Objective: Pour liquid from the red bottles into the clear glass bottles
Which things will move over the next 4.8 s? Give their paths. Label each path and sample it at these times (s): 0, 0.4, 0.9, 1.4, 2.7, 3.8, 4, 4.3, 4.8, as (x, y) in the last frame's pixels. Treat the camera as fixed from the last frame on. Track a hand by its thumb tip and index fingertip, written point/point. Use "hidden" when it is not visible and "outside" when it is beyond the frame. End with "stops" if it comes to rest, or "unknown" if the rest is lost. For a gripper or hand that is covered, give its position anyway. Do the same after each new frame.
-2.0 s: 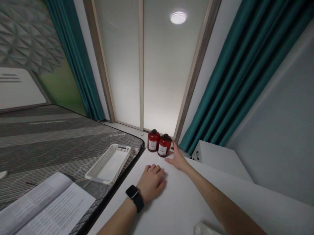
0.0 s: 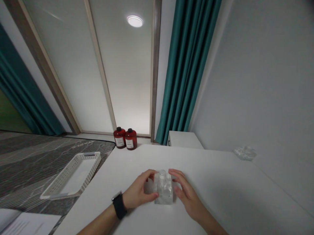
square clear glass bottle: (163, 187) (166, 194) (166, 191) (170, 181) (218, 156) (230, 151) stops
left hand: (159, 195)/(159, 177) (160, 205)/(163, 181) (161, 207)/(163, 181) (166, 191)/(168, 173) (218, 161)/(216, 152) (229, 159)/(224, 144) stops
right hand: (174, 187)/(169, 173) (170, 194)/(163, 178) (170, 196)/(167, 177) (181, 189)/(180, 165) (251, 170)/(256, 167) (251, 171)/(255, 169) (250, 171)/(255, 169) (249, 171)/(255, 168) (247, 171)/(254, 169)

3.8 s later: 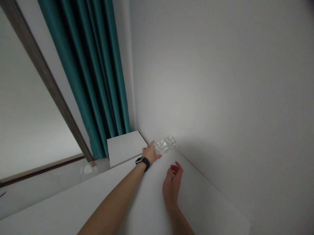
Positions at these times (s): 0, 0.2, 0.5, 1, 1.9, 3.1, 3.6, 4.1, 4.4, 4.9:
left hand: (161, 156)/(155, 142) (161, 156)/(155, 142) (161, 155)/(156, 142) (161, 155)/(155, 140) (143, 170)/(143, 159) outside outside outside outside outside
right hand: (172, 168)/(175, 162) (171, 168)/(175, 163) (170, 170)/(174, 162) (169, 170)/(174, 162) (168, 169)/(172, 162) (101, 216)/(104, 197) outside outside outside outside

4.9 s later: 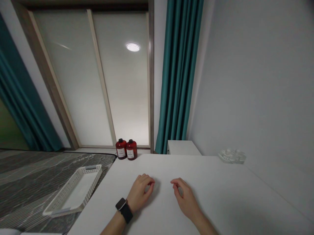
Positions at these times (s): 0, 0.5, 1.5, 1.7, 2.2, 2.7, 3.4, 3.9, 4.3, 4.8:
square clear glass bottle: (227, 156) (227, 156) (227, 156) (227, 156) (227, 156) (227, 156) (227, 156) (224, 156) (219, 160) (162, 188)
left hand: (152, 184)/(154, 187) (152, 184)/(154, 187) (152, 186)/(155, 188) (152, 185)/(155, 188) (151, 184)/(154, 186) (144, 184)/(147, 186) (157, 185)/(159, 188) unknown
right hand: (174, 185)/(170, 185) (174, 185)/(170, 185) (173, 185)/(169, 186) (172, 187)/(168, 187) (171, 188)/(167, 190) (167, 192)/(163, 194) (202, 166)/(198, 160) (228, 149)/(230, 146) (221, 152)/(222, 152) (172, 188)/(169, 181)

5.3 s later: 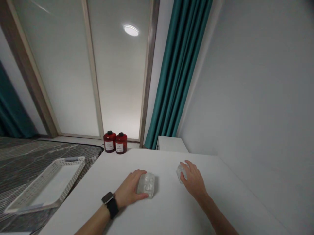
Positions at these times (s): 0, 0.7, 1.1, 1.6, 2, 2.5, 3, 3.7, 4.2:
red bottle with white label: (121, 144) (121, 144) (121, 144) (122, 145) (149, 152) (161, 153) (161, 153) (167, 157) (168, 159)
red bottle with white label: (110, 142) (110, 142) (110, 142) (110, 146) (139, 152) (150, 152) (148, 150) stops
square clear glass bottle: (181, 174) (193, 169) stops
small black bottle cap: (121, 134) (121, 134) (121, 134) (122, 134) (150, 141) (163, 143) (163, 143) (169, 146) (171, 149)
left hand: (145, 195)/(147, 174) (134, 174)/(137, 166) (110, 138)/(110, 129) (126, 136)/(122, 135) (154, 143)/(148, 141) (152, 140)/(150, 134) (149, 192)/(150, 172) (147, 198)/(149, 178) (150, 198)/(148, 179)
right hand: (184, 172)/(181, 163) (149, 192)/(148, 173) (150, 195)/(150, 176) (150, 195)/(150, 176) (150, 197)/(150, 175) (156, 188)/(154, 172) (163, 172)/(166, 161) (162, 157)/(173, 146) (160, 180)/(157, 172)

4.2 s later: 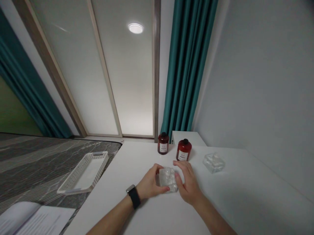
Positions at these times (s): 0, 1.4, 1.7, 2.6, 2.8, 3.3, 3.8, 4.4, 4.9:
red bottle with white label: (184, 151) (184, 151) (184, 151) (150, 158) (152, 160) (155, 163) (154, 160) (155, 160) (156, 161)
small black bottle cap: (186, 141) (186, 141) (186, 140) (161, 151) (163, 152) (169, 156) (166, 153) (166, 153) (169, 155)
left hand: (168, 190)/(164, 172) (164, 187)/(164, 168) (164, 186)/(164, 167) (152, 165)/(147, 150) (153, 167)/(149, 151) (157, 174)/(153, 154) (154, 169)/(150, 151) stops
right hand: (177, 173)/(173, 164) (189, 153)/(191, 145) (182, 148)/(190, 136) (157, 149)/(154, 140) (162, 148)/(155, 141) (166, 154)/(162, 152) (167, 156)/(166, 152) stops

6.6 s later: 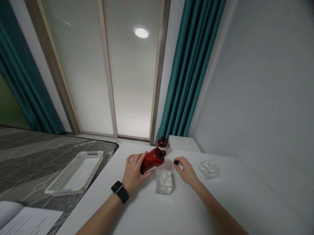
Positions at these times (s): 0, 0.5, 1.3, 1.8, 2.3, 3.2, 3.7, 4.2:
red bottle with white label: (152, 160) (148, 157) (164, 156) (173, 155) (171, 171) (190, 171) stops
square clear glass bottle: (164, 182) (164, 182) (164, 182) (161, 183) (150, 177) (160, 180) (160, 179) (159, 183)
left hand: (151, 169)/(148, 152) (150, 166)/(142, 151) (155, 175)/(148, 152) (157, 193)/(159, 173) (148, 185)/(149, 170) (157, 190)/(158, 171) (160, 195)/(158, 173) (159, 181)/(162, 168)
right hand: (176, 164)/(174, 162) (177, 166)/(176, 162) (165, 158)/(176, 138) (173, 155)/(181, 142) (171, 173)/(176, 151) (184, 179)/(177, 170) (158, 176)/(159, 170) (158, 195)/(164, 164)

